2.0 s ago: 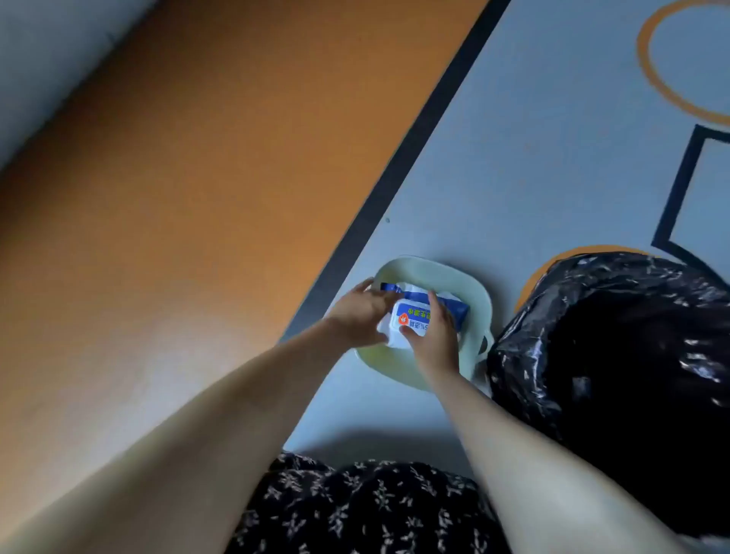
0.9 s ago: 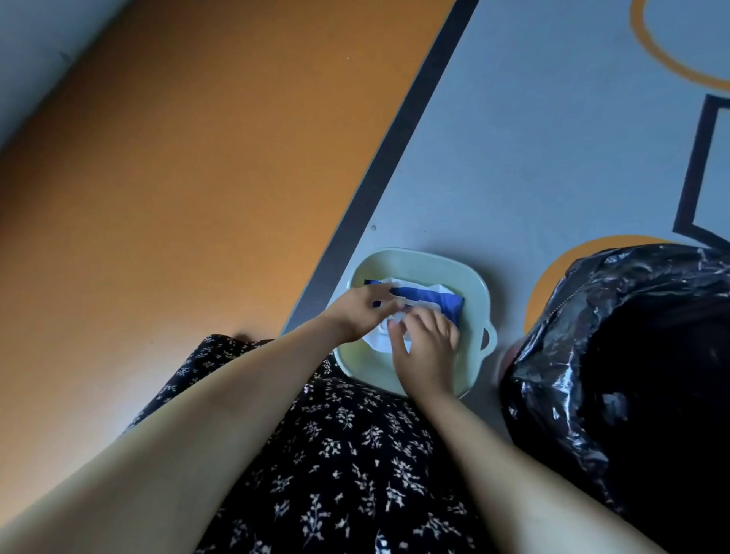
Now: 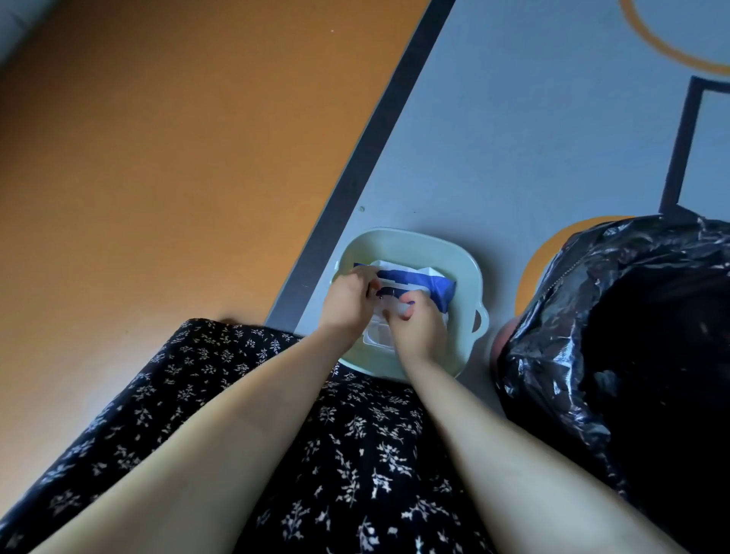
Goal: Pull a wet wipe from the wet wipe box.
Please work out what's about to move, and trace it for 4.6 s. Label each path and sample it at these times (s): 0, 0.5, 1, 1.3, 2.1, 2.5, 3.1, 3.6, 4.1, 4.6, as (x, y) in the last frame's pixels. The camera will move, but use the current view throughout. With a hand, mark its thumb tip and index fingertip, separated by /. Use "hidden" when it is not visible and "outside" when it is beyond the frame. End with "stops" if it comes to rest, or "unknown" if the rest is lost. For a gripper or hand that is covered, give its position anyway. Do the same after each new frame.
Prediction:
left hand: (367, 290)/(375, 292) (360, 286)/(376, 283) (365, 294)/(379, 289) (356, 291)/(376, 288) (376, 300)/(380, 287) (403, 297)/(398, 293) (395, 300)/(392, 305) (389, 300)/(385, 299) (380, 289)/(386, 295) (391, 300)/(393, 302)
right hand: (387, 309)/(399, 301) (393, 294)/(393, 298) (394, 298)/(399, 304) (384, 298)/(390, 307) (414, 305)/(409, 311) (428, 313)/(415, 312) (424, 315)/(419, 316) (422, 309)/(417, 309) (426, 311)/(418, 312) (421, 317)/(416, 315)

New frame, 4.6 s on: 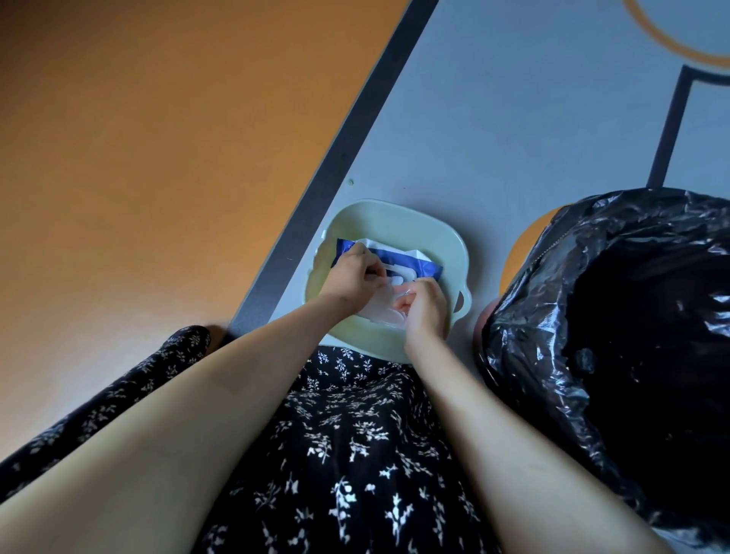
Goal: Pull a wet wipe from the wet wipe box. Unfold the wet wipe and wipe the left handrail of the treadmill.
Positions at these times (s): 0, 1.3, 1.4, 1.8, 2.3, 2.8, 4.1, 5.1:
white wet wipe: hidden (343, 258) (342, 259) (344, 265) (336, 277) (326, 275) hidden hidden
left hand: (377, 276)/(379, 278) (339, 240)/(343, 239) (337, 239)/(341, 238) (350, 242)/(347, 240) (339, 249)/(342, 248) (329, 249)/(333, 247) unknown
right hand: (407, 293)/(401, 291) (387, 297)/(373, 280) (387, 305)/(367, 277) (366, 298)/(359, 276) (396, 278)/(389, 258) (383, 296)/(385, 269) unknown

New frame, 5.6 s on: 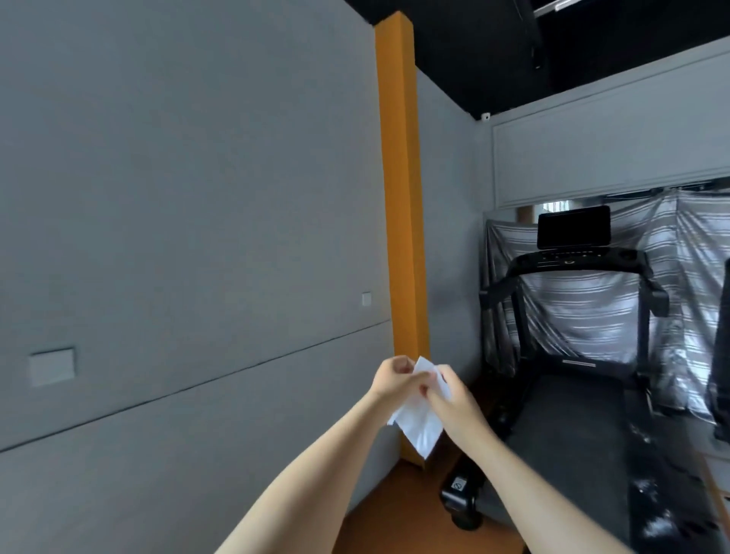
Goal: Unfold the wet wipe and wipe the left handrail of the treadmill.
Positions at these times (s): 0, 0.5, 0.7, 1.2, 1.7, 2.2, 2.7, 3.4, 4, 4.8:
white wet wipe: (419, 411) (427, 357) (425, 332) (347, 331) (356, 339) (385, 318) (389, 306) (433, 300) (452, 296) (473, 287)
left hand: (434, 378)/(419, 379) (428, 319)/(418, 327) (418, 303)/(411, 314) (337, 311)/(332, 318) (343, 320)/(344, 329) (380, 303)/(379, 310) (383, 296)/(380, 302) (423, 290)/(419, 294) (447, 288)/(442, 291) (465, 280)/(467, 282)
right hand: (422, 381)/(421, 384) (436, 343)/(433, 347) (433, 318)/(431, 319) (364, 318)/(363, 320) (374, 330)/(378, 331) (387, 310)/(395, 312) (396, 302)/(396, 302) (449, 294)/(447, 294) (465, 290)/(462, 293) (479, 278)/(477, 281)

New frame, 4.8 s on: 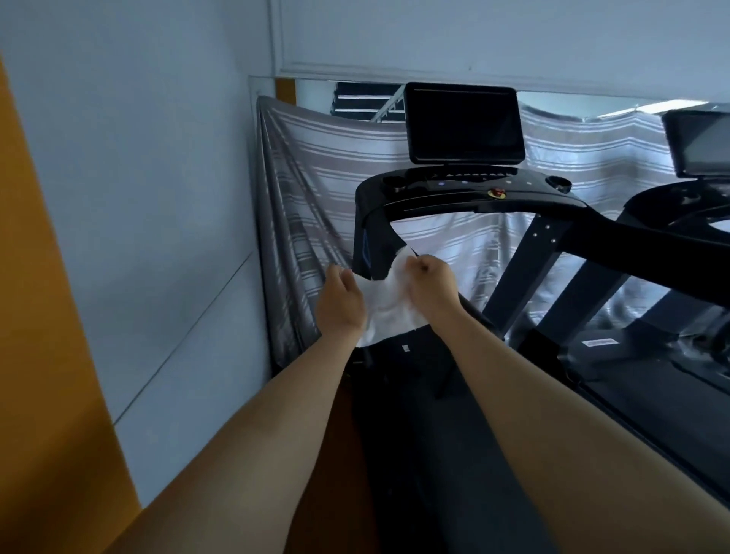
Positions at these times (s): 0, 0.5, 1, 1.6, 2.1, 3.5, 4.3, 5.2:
white wet wipe: (389, 303) (373, 267) (346, 242) (347, 224) (325, 219) (347, 245) (387, 256) (362, 253)
left hand: (342, 270)/(348, 281) (342, 242)/(347, 253) (315, 225)/(318, 232) (320, 209)/(323, 214) (311, 202)/(312, 207) (338, 234)/(340, 237) (396, 247)/(396, 249) (381, 254)/(377, 252)
right hand: (416, 261)/(406, 278) (377, 237)/(377, 241) (355, 220)/(359, 225) (353, 207)/(352, 213) (332, 207)/(331, 213) (353, 243)/(351, 241) (387, 254)/(386, 253) (356, 244)/(361, 243)

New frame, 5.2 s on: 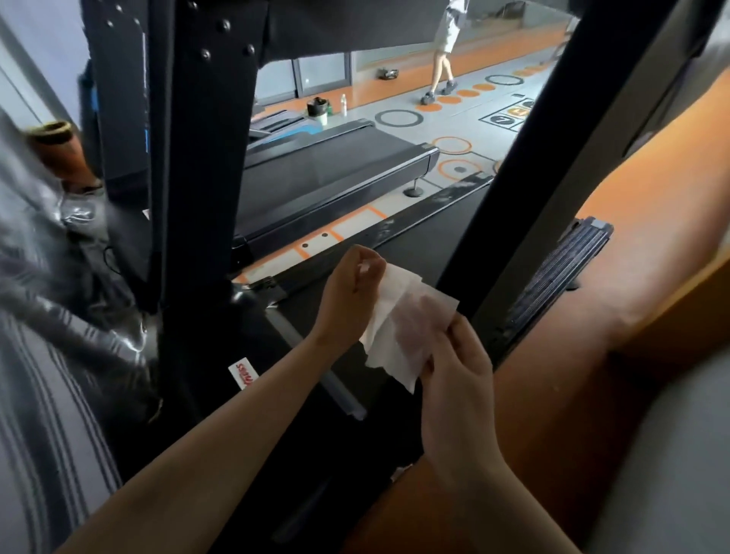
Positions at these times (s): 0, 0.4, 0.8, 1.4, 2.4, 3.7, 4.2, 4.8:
white wet wipe: (405, 324) (434, 307) (458, 308) (488, 235) (491, 192) (502, 211) (468, 242) (492, 232)
left hand: (377, 260)/(381, 268) (403, 251)/(402, 257) (446, 258)/(461, 274) (487, 207)/(513, 204) (499, 186)/(527, 177) (514, 195)/(530, 191) (474, 241)/(496, 215) (507, 226)/(522, 219)
right hand: (433, 315)/(409, 297) (460, 306)/(439, 287) (479, 298)/(464, 277) (507, 216)/(541, 184) (507, 205)/(569, 177) (517, 202)/(569, 176) unknown

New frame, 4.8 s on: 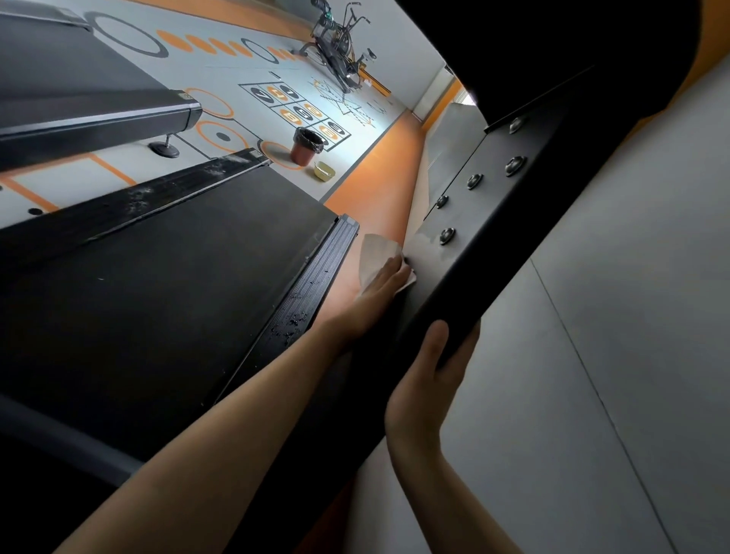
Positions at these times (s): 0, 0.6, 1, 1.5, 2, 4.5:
white wet wipe: (384, 265) (406, 244) (403, 280) (365, 328) (355, 312) (345, 323)
left hand: (413, 267)/(404, 253) (424, 243)/(421, 228) (421, 283)/(427, 258) (385, 336)/(390, 321) (387, 311)/(378, 290) (374, 328)/(366, 307)
right hand: (436, 326)/(467, 297) (434, 320)/(465, 296) (437, 316)/(467, 295) (440, 317)/(470, 299) (441, 320)/(472, 303) (388, 354)/(430, 335)

